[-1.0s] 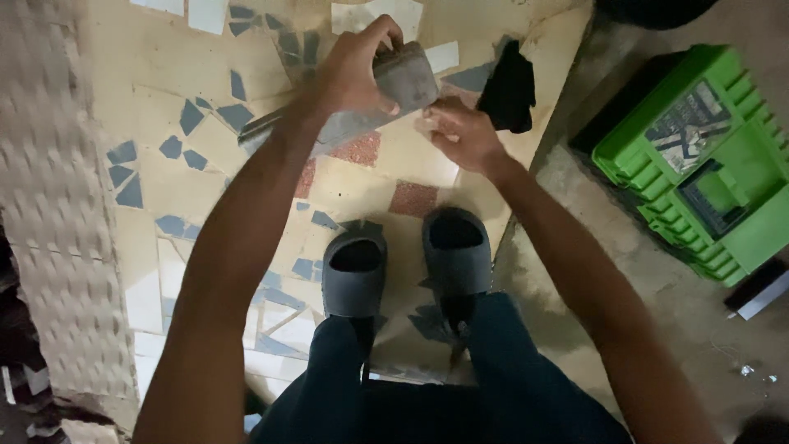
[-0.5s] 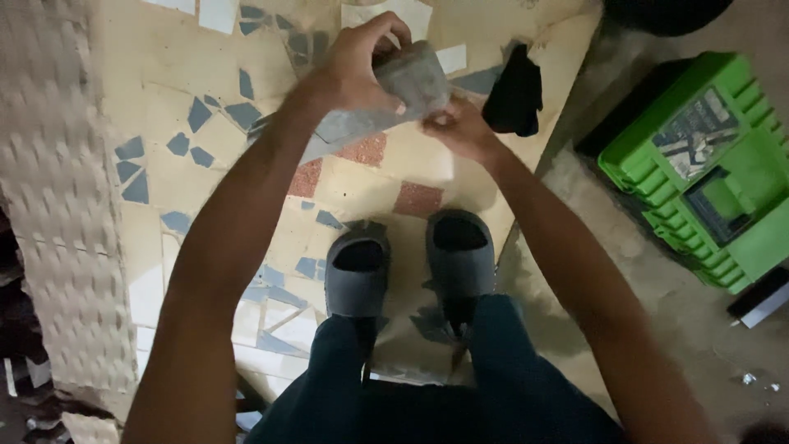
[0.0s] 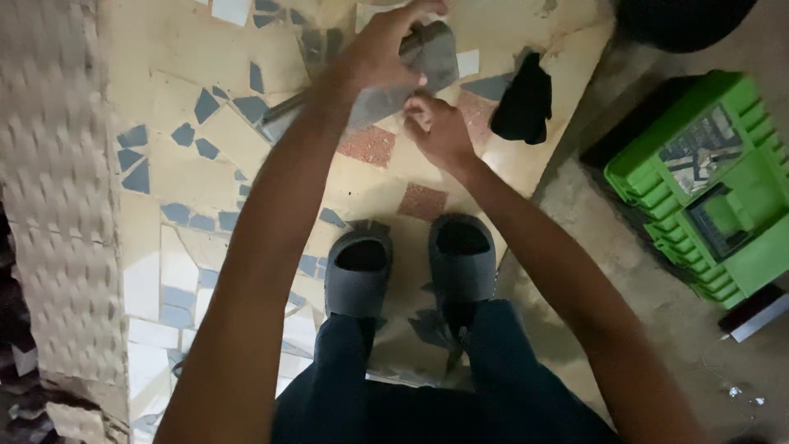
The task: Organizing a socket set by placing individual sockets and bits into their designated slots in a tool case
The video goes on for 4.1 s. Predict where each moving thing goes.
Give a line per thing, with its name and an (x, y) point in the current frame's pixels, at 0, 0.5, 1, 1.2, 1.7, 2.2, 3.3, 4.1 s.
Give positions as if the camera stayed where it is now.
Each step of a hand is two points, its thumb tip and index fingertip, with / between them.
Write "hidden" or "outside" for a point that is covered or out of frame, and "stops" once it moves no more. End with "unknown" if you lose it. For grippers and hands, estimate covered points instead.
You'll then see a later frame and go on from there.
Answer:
long grey metal socket case: (366, 90) (373, 95) (384, 105) (387, 99) (393, 81) (401, 76) (345, 59) (348, 46)
black cloth: (524, 101) (524, 101) (524, 101) (524, 101) (524, 101) (524, 101) (528, 92) (341, 74)
left hand: (423, 82)/(439, 17) (406, 96)/(392, 25) (405, 68)/(391, 18) (384, 43)/(369, 60) (343, 44)/(351, 44) (364, 35)/(369, 18) (361, 98)/(310, 40) (320, 99)/(334, 68)
right hand: (406, 120)/(408, 115) (407, 113)/(414, 106) (413, 94)/(424, 104) (404, 91)/(423, 86) (388, 114)/(425, 83) (403, 95)/(445, 33) (512, 103)/(546, 74) (357, 75)/(352, 40)

